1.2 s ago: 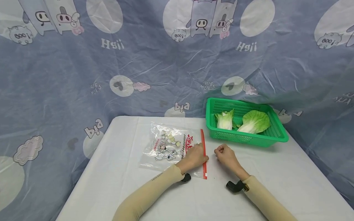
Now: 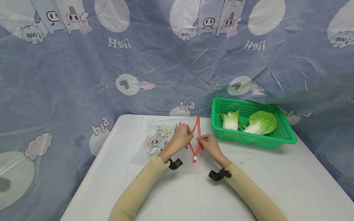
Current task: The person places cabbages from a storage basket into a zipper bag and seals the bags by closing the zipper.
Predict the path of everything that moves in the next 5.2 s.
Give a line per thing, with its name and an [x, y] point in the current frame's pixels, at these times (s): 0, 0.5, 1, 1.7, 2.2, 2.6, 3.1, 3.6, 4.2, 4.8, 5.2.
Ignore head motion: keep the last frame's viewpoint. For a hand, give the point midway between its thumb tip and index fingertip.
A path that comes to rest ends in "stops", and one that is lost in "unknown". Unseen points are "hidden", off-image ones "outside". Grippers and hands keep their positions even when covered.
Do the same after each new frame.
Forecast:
small napa cabbage: [231, 121] [231, 121] [231, 121] [231, 121] [230, 121] [230, 120] [234, 112] [240, 106] [225, 109] [202, 126] [201, 131]
left hand: [196, 136] [183, 122] [194, 132] [196, 136] [197, 138] [197, 137] [196, 137] [197, 136] [195, 132] [194, 128] [195, 127]
right hand: [202, 140] [203, 146] [205, 143] [235, 118] [234, 123] [234, 123] [238, 118] [245, 111] [229, 114] [209, 128] [206, 133]

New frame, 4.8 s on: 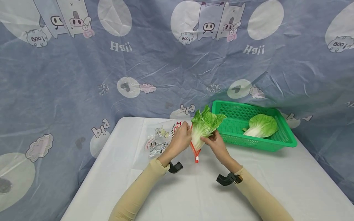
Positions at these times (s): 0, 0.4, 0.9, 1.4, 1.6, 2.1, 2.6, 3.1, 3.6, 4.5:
clear zipper bag with red seal: [166, 145] [167, 144] [168, 147] [170, 148] [172, 152] [172, 154] [178, 152] [179, 152] [182, 149] [195, 143]
small napa cabbage: [202, 128] [201, 134] [195, 145] [195, 149] [195, 153] [192, 157] [193, 158] [193, 156] [192, 150] [198, 147]
left hand: [194, 131] [195, 130] [198, 130] [201, 132] [203, 134] [206, 136] [208, 140] [206, 138] [202, 131] [188, 159]
right hand: [209, 131] [206, 136] [199, 150] [199, 151] [198, 152] [196, 154] [199, 156] [218, 145] [217, 137] [230, 126]

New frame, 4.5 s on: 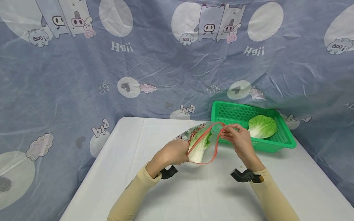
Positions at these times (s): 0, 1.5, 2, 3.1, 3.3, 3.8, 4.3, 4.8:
clear zipper bag with red seal: [195, 144] [174, 122] [175, 131] [182, 142] stops
small napa cabbage: [198, 147] [170, 132] [169, 137] stops
broad-leafed napa cabbage: [261, 128] [261, 128] [261, 128] [261, 128] [260, 126] [260, 127] [259, 127] [253, 122]
left hand: [188, 159] [158, 109] [167, 125] [193, 136] stops
right hand: [230, 127] [203, 108] [202, 115] [257, 125] [264, 125] [264, 130] [262, 130] [261, 123]

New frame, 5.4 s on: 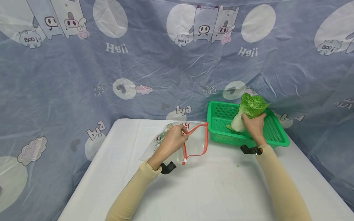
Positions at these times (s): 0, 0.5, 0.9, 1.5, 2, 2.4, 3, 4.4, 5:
clear zipper bag with red seal: [178, 144] [178, 142] [177, 141] [173, 143] [174, 144] [175, 145] [180, 149] [197, 142] [194, 133]
broad-leafed napa cabbage: [248, 112] [241, 112] [215, 125] [199, 135] [196, 140] [195, 142] [192, 149] [199, 140] [197, 131]
left hand: [190, 135] [190, 132] [190, 130] [190, 131] [193, 132] [195, 134] [198, 140] [188, 145] [176, 126]
right hand: [258, 111] [245, 113] [218, 128] [202, 139] [197, 142] [196, 141] [196, 148] [223, 122] [230, 118]

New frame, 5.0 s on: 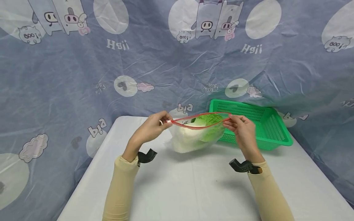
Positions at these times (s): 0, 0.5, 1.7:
clear zipper bag with red seal: [195, 132] [185, 132] hidden
broad-leafed napa cabbage: [199, 130] [187, 130] hidden
left hand: [177, 124] [171, 109] unknown
right hand: [233, 116] [222, 121] unknown

